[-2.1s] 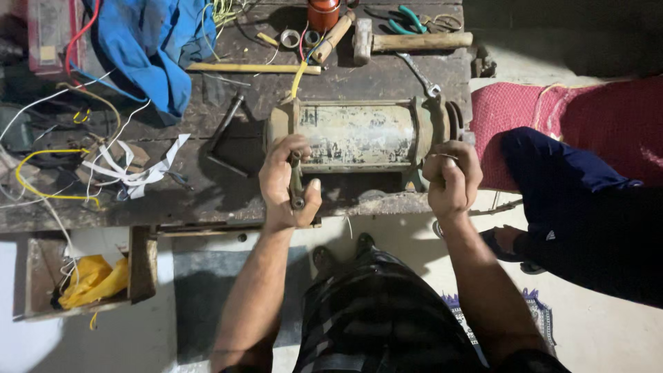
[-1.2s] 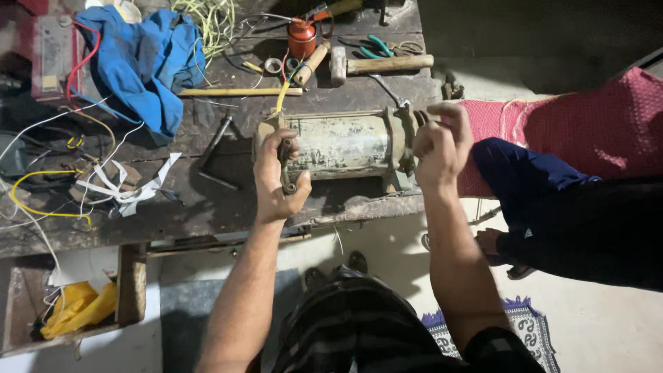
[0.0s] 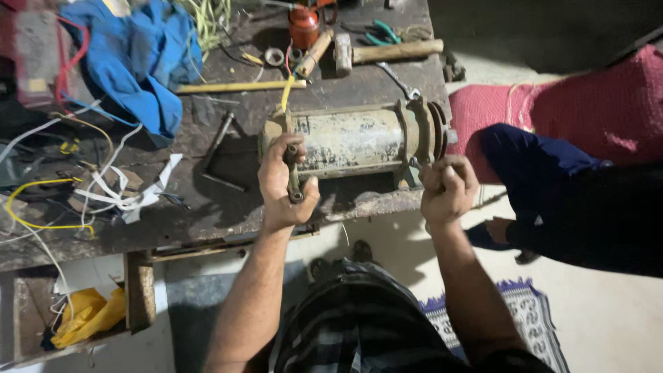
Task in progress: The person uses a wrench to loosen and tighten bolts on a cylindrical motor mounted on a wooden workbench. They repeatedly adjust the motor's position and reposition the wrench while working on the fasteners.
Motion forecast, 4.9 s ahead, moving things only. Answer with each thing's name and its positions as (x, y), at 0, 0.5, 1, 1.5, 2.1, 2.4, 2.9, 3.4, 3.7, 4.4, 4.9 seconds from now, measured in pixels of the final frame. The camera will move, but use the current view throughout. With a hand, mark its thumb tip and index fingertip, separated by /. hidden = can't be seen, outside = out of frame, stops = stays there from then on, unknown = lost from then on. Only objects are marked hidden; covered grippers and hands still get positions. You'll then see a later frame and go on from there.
olive-handled pliers: (293, 174) (283, 178) (237, 174) (236, 79) (259, 44) (264, 44) (268, 43) (265, 44) (263, 45) (270, 48) (268, 46)
small silver open-end wrench: (421, 168) (436, 180) (452, 193) (442, 162) (422, 148) hidden hidden hidden hidden hidden hidden
left hand: (310, 182)/(299, 138) (300, 183)/(285, 137) (227, 169)/(202, 161) (239, 82)/(219, 55) (274, 52)/(252, 25) (279, 58)/(262, 15) (282, 61)/(270, 15) (279, 60)/(269, 16) (277, 61)/(268, 19) (284, 64)/(276, 21) (286, 57)/(274, 17)
right hand: (450, 174)/(442, 169) (446, 135)/(431, 135) (492, 187)/(485, 180) (490, 146)/(482, 145) (464, 125)/(459, 122) (468, 96)/(466, 88) (448, 79)/(450, 67) (399, 43)/(407, 37) (420, 18)/(422, 20) (439, 48)/(439, 48) (394, 42)/(393, 59)

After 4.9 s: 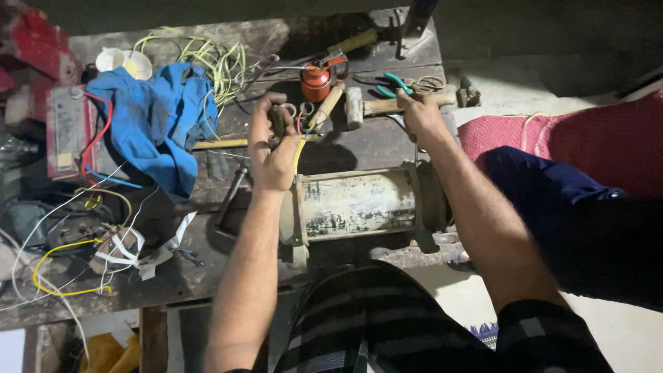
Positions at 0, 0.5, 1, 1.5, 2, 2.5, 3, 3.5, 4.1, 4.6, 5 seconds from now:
olive-handled pliers: (278, 124) (276, 126) (280, 121) (280, 121) (279, 123) (281, 123) (279, 125) (285, 126) (284, 124) (170, 192) (209, 226)
small silver open-end wrench: hidden hidden hidden hidden hidden (439, 138) hidden hidden hidden hidden (459, 120)
left hand: (295, 132)/(283, 97) (295, 136)/(284, 100) (295, 135)/(285, 97) (296, 133)/(287, 98) (297, 134)/(287, 99) (298, 135)/(287, 98) (298, 135)/(287, 98) (304, 138)/(294, 100) (301, 138)/(290, 95) (191, 186)/(178, 179) (249, 216)/(249, 190)
right hand: (402, 91)/(401, 106) (453, 108)/(447, 111) (428, 88)/(427, 102) (438, 67)/(443, 65) (453, 127)/(444, 125) (473, 84)/(465, 88) (452, 143)/(442, 133) (434, 110)/(437, 115) (416, 91)/(418, 96) (458, 126)/(463, 130) (463, 117)/(453, 131)

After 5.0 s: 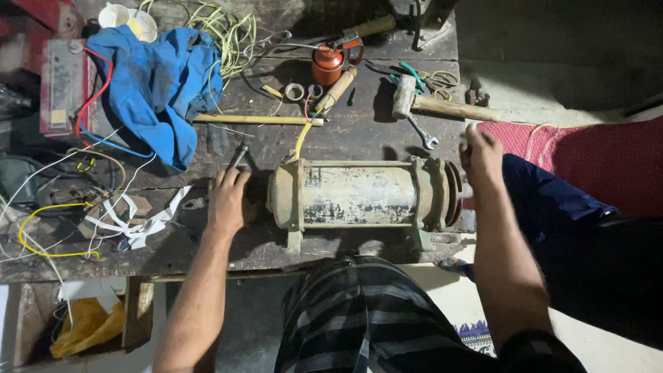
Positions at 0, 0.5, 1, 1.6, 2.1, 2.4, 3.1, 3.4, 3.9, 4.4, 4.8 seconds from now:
cylindrical metal motor: (362, 195) (359, 192) (359, 199) (367, 208) (397, 205) (390, 209) (333, 207) (325, 222) (313, 240) (318, 244) (335, 246)
small silver open-end wrench: (471, 126) (432, 160) stops
left hand: (247, 196)/(249, 169) (260, 176)/(264, 169) (272, 165)/(291, 173) (289, 174)/(300, 166) (334, 151)/(347, 139) (320, 158)/(334, 146) (233, 219)/(235, 181) (223, 244)/(226, 202) (217, 272)/(215, 229) (211, 235)/(230, 217) (227, 239)/(244, 214)
right hand: (475, 124)/(463, 138) (460, 137)/(464, 137) (457, 160)/(434, 168) (468, 191)/(452, 180) (515, 210)/(493, 193) (510, 214)/(487, 196) (464, 160)/(444, 157) (446, 169)/(435, 163) (434, 198)/(426, 195) (438, 201)/(417, 181) (451, 221)/(440, 192)

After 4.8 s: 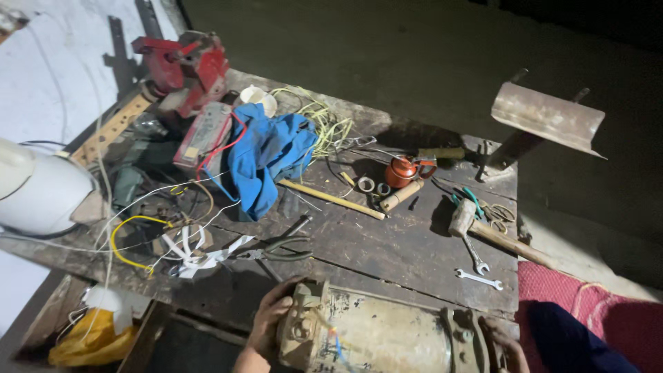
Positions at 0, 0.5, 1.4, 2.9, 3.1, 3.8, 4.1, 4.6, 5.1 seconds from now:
cylindrical metal motor: (385, 337) (387, 338) (396, 315) (396, 307) (395, 303) (389, 300) stops
wooden-handled hammer: (490, 233) (490, 233) (490, 233) (482, 232) (483, 248) (520, 355) outside outside outside
left hand: (287, 300)/(304, 280) (300, 281)/(316, 264) (307, 265)/(314, 257) (315, 277)/(315, 260) (321, 272)/(319, 253) (313, 271)/(314, 253) stops
right hand: (498, 343)/(487, 309) outside/(496, 345) (507, 328)/(488, 293) (500, 248)/(506, 236) (494, 264)/(505, 252) outside/(519, 356) outside outside outside

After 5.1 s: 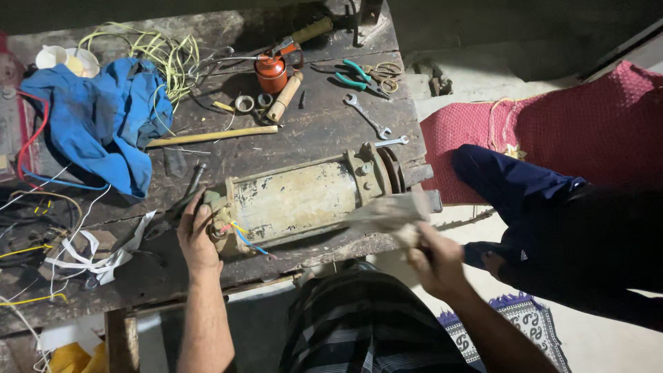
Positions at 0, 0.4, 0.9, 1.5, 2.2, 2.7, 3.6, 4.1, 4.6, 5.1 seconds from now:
wooden-handled hammer: (407, 233) (406, 219) (407, 219) (406, 193) (409, 131) (404, 133) (390, 138) (392, 137) (370, 116) (337, 149)
left hand: (205, 209)/(204, 192) (205, 208)/(204, 191) (205, 207)/(203, 190) (207, 206)/(205, 189) (206, 209)/(205, 195) (202, 214)/(203, 205) (199, 216)/(203, 210) (202, 211)/(206, 203) (199, 218)/(202, 209) (199, 207)/(200, 196)
right hand: (416, 249)/(417, 226) (407, 232)/(417, 206) (409, 232)/(418, 206) (409, 214)/(414, 177) (421, 142)/(415, 114) (419, 142)/(405, 120) (414, 148)/(394, 123) (414, 149)/(395, 121) (368, 127)/(365, 104) (373, 127)/(370, 124)

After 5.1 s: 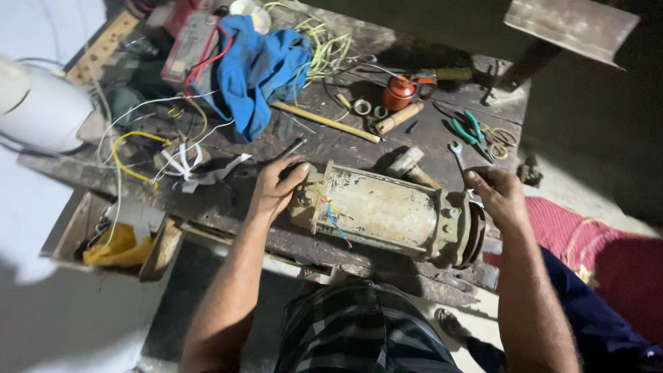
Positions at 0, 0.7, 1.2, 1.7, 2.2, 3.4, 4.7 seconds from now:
olive-handled pliers: (252, 172) (252, 172) (252, 172) (252, 172) (252, 172) (265, 171) (286, 119)
small silver open-end wrench: hidden (469, 191) (483, 201) hidden hidden (509, 194) (485, 214)
left hand: (303, 171)/(304, 162) (328, 169)/(329, 167) (298, 170)/(300, 164) (239, 182)/(236, 173) (254, 204)/(259, 186) (280, 172)/(281, 163) (294, 123)/(292, 76)
right hand: (470, 179)/(468, 175) (454, 199)/(450, 190) (483, 204)/(486, 196) (478, 204)/(479, 200) (476, 202)/(473, 199) (533, 216)/(535, 217) (511, 230)/(512, 235)

